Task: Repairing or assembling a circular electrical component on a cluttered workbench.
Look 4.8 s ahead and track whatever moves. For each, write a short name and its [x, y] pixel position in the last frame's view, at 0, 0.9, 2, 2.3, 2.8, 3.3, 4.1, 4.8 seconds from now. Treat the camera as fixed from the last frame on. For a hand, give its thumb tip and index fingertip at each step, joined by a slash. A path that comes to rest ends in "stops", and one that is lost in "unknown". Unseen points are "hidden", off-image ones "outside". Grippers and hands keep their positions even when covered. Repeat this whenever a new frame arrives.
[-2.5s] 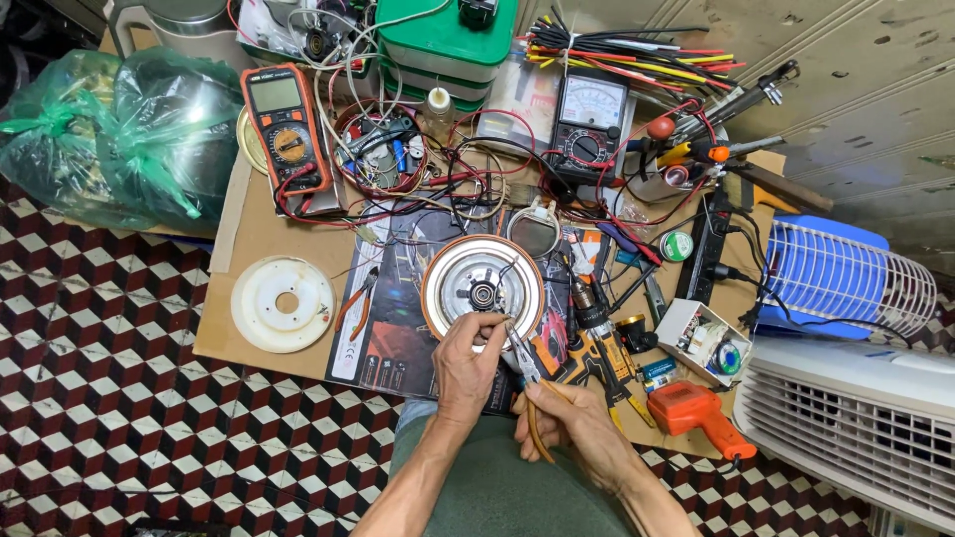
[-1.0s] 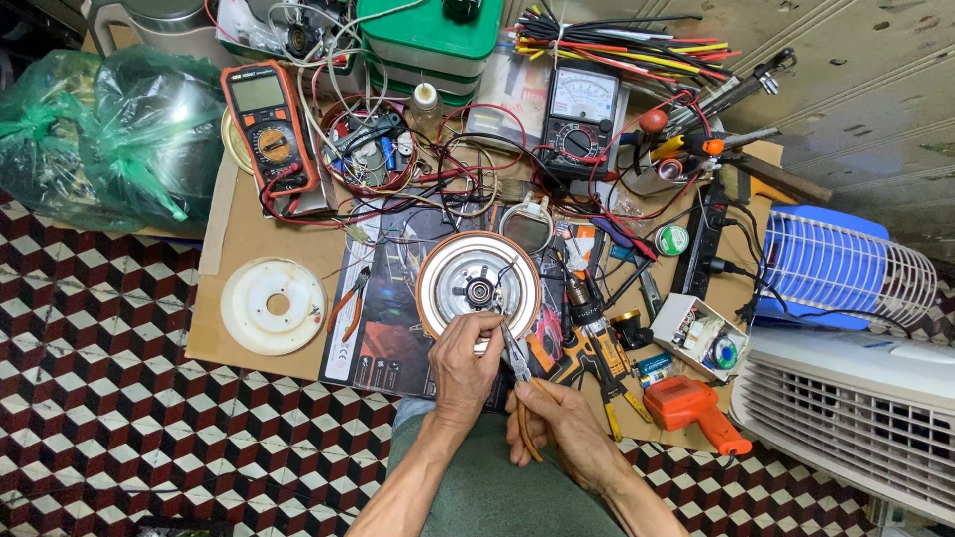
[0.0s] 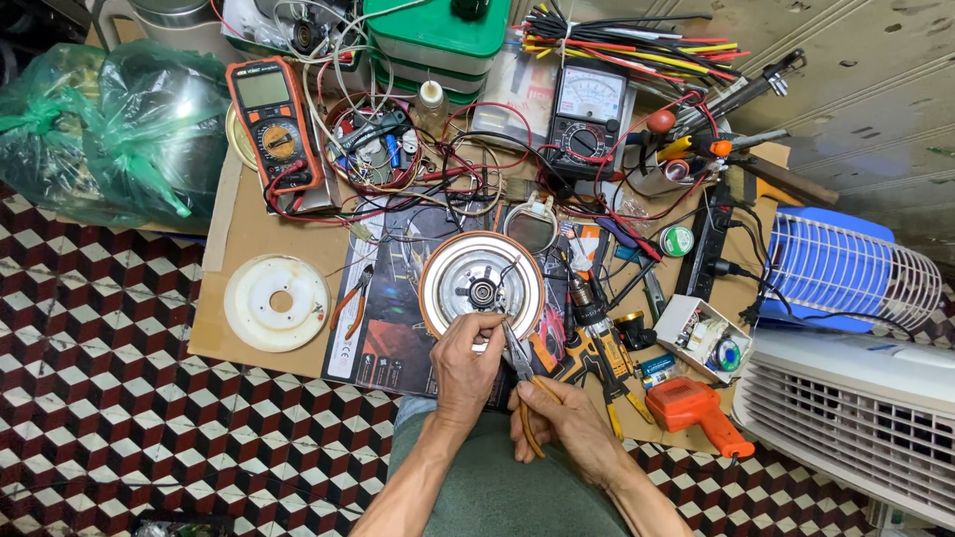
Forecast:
orange-handled long-nose pliers: [527, 379] [527, 376] [527, 378] [554, 375] [532, 369] [533, 369] [524, 374] [533, 377]
right hand: [526, 382]/[515, 409] [532, 379]/[523, 411] [528, 381]/[514, 408] [556, 378]/[536, 398] [532, 374]/[512, 395] [537, 369]/[520, 394] [529, 376]/[515, 408] [536, 381]/[524, 408]

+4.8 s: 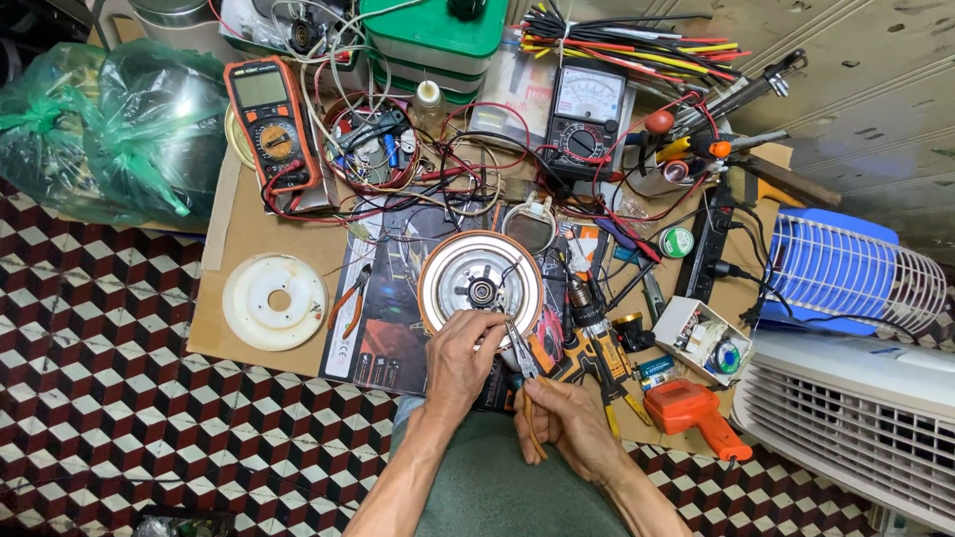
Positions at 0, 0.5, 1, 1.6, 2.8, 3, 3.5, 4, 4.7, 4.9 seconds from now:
upturned electric kettle with orange rim and exposed metal base: [480, 289] [479, 290] [475, 291] [475, 291] [478, 291] [477, 293] [478, 292] [487, 282] [500, 291] [501, 293]
orange-handled long-nose pliers: [531, 376] [538, 381] [546, 367] [546, 368] [543, 373] [575, 366] [573, 375] [573, 375] hidden hidden
left hand: [502, 328]/[500, 318] [500, 329]/[499, 318] [493, 330]/[496, 318] [492, 330]/[497, 318] [497, 330]/[501, 317] [499, 332]/[499, 320] [415, 319]/[419, 298] [442, 324]/[434, 300] [454, 251]/[446, 228] [458, 256]/[463, 242]
right hand: [534, 380]/[521, 407] [540, 386]/[519, 405] [548, 367]/[542, 397] [549, 371]/[542, 399] [543, 375]/[546, 409] [575, 371]/[561, 393] [591, 313]/[592, 300] [480, 347]/[483, 324] [497, 329]/[503, 320] [501, 329]/[508, 322]

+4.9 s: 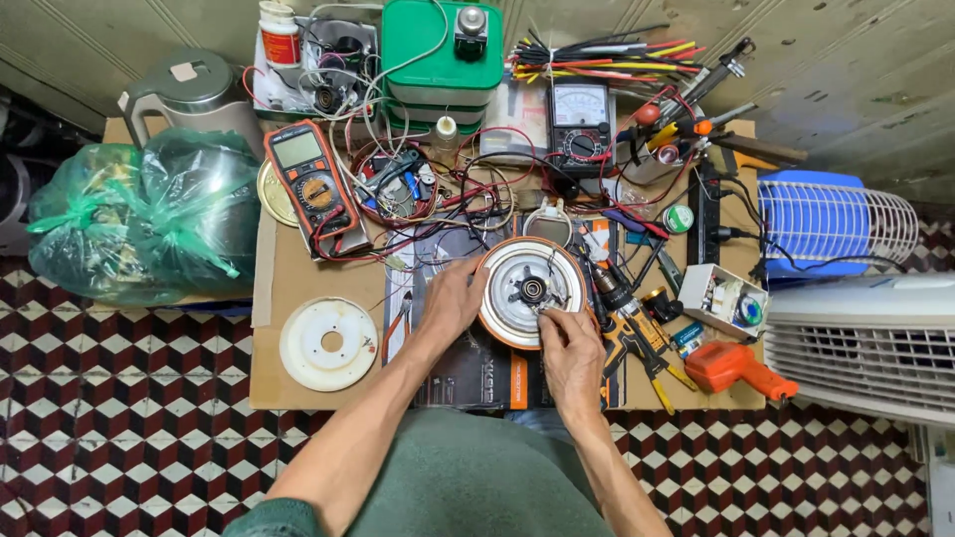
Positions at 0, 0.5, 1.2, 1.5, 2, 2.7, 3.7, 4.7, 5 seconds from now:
left hand: [485, 268]/[485, 256] [476, 303]/[470, 258] [515, 320]/[513, 271] stops

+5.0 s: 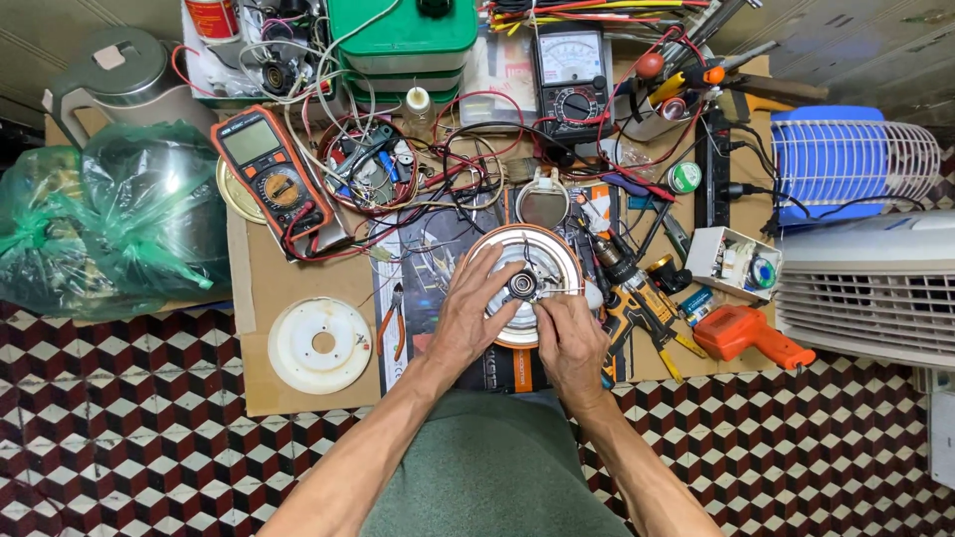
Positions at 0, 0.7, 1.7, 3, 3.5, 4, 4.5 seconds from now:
right hand: [538, 309]/[542, 302] [542, 309]/[547, 298] [540, 302]/[546, 295] [539, 313]/[544, 302] [564, 318]/[566, 301] [588, 297]/[585, 284] [559, 256]/[549, 242]

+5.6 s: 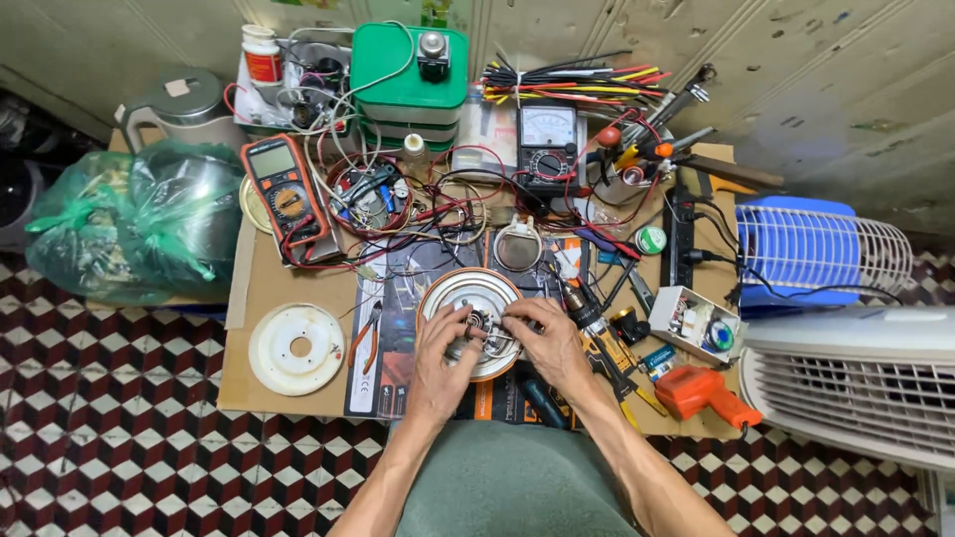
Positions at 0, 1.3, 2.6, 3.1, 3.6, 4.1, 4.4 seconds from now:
right hand: [507, 324]/[505, 314] [490, 322]/[495, 318] [489, 327]/[486, 319] stops

